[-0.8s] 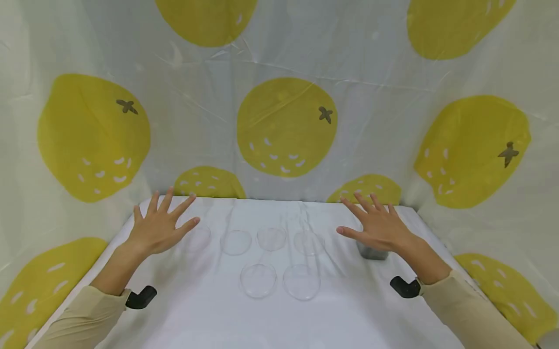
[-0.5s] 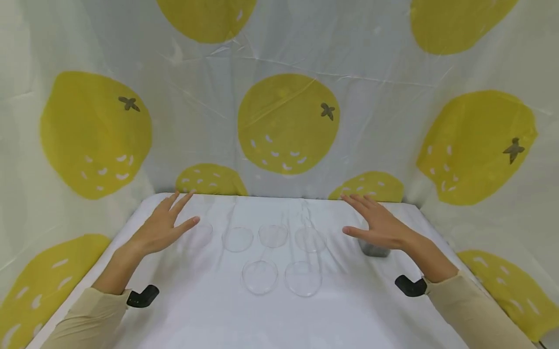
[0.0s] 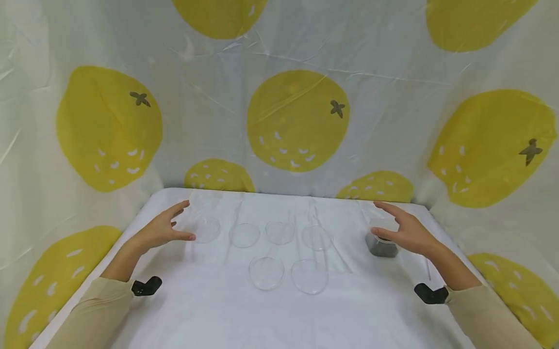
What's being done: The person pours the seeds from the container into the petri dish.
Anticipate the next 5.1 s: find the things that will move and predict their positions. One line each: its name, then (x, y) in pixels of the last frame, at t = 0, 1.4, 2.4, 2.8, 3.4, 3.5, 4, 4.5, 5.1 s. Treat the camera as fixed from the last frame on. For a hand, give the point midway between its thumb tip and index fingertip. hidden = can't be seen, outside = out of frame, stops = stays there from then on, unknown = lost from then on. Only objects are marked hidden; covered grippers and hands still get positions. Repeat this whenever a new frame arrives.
clear plastic seed container: (383, 240) (384, 237) (379, 229) (375, 223) (356, 212) (350, 210) (325, 203) (308, 200) (284, 202)
left hand: (196, 220) (204, 230) unknown
right hand: (381, 217) (395, 237) (388, 226) (384, 221) (365, 211) (359, 209) (334, 200) (315, 197) (291, 196)

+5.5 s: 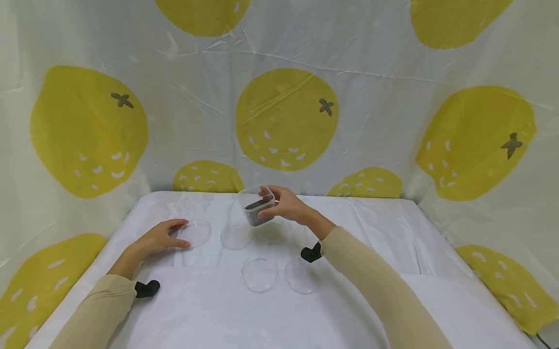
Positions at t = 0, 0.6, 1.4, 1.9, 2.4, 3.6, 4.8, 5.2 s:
clear plastic seed container: (257, 206) (239, 211) (224, 218) (221, 220) (216, 221) (212, 223) stops
right hand: (264, 201) (246, 208) (227, 217) (223, 216) (217, 214) (210, 216) stops

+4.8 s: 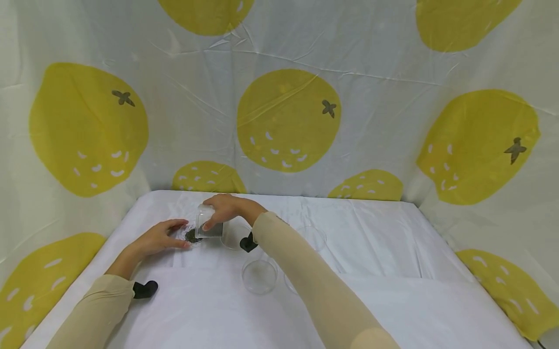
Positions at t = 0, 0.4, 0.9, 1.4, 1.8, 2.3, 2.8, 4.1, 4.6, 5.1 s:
clear plastic seed container: (209, 222) (209, 222) (210, 222) (210, 218) (208, 216) (209, 210) (218, 202) (287, 198) (314, 203) (333, 208)
right hand: (207, 216) (208, 216) (214, 213) (217, 212) (218, 213) (220, 208) (229, 200) (297, 193) (324, 200) (343, 207)

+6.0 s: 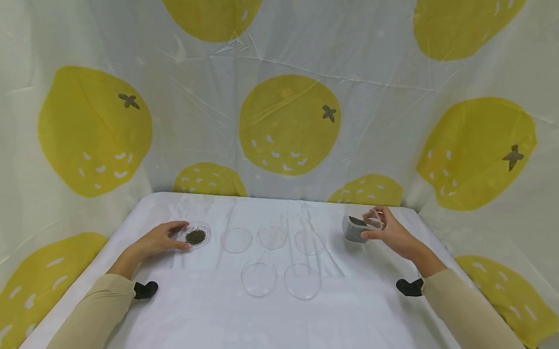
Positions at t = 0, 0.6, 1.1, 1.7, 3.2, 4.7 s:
clear plastic seed container: (362, 227) (378, 237) (375, 240) stops
right hand: (373, 223) (390, 234) (388, 239) (389, 233) (364, 194) (283, 198)

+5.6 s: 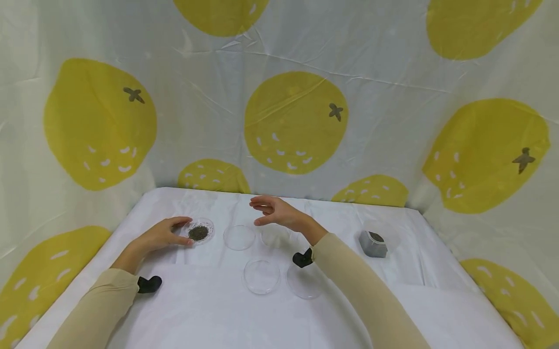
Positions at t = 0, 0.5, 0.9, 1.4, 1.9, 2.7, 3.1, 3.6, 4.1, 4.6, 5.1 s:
clear petri dish lid: (239, 238) (239, 238) (239, 238) (239, 238) (239, 237) (231, 236) (229, 234) (229, 234) (227, 229) (225, 223) (223, 220)
right hand: (258, 212) (250, 222) (249, 226) (246, 235) (245, 237) (236, 235) (234, 230) (233, 231) (230, 226) (225, 221) (222, 220)

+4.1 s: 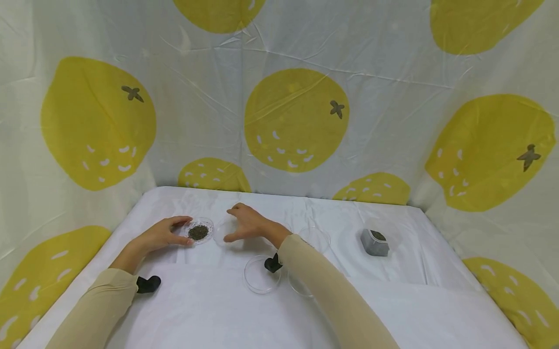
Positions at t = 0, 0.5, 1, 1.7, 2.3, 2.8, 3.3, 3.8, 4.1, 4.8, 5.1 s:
clear petri dish lid: (227, 229) (225, 223) (224, 220) (215, 217) (209, 218) (205, 222) (200, 227) (198, 228) stops
right hand: (231, 225) (225, 221) (223, 219) (215, 218) (209, 219) (206, 220) (205, 226) (203, 229) (202, 229) stops

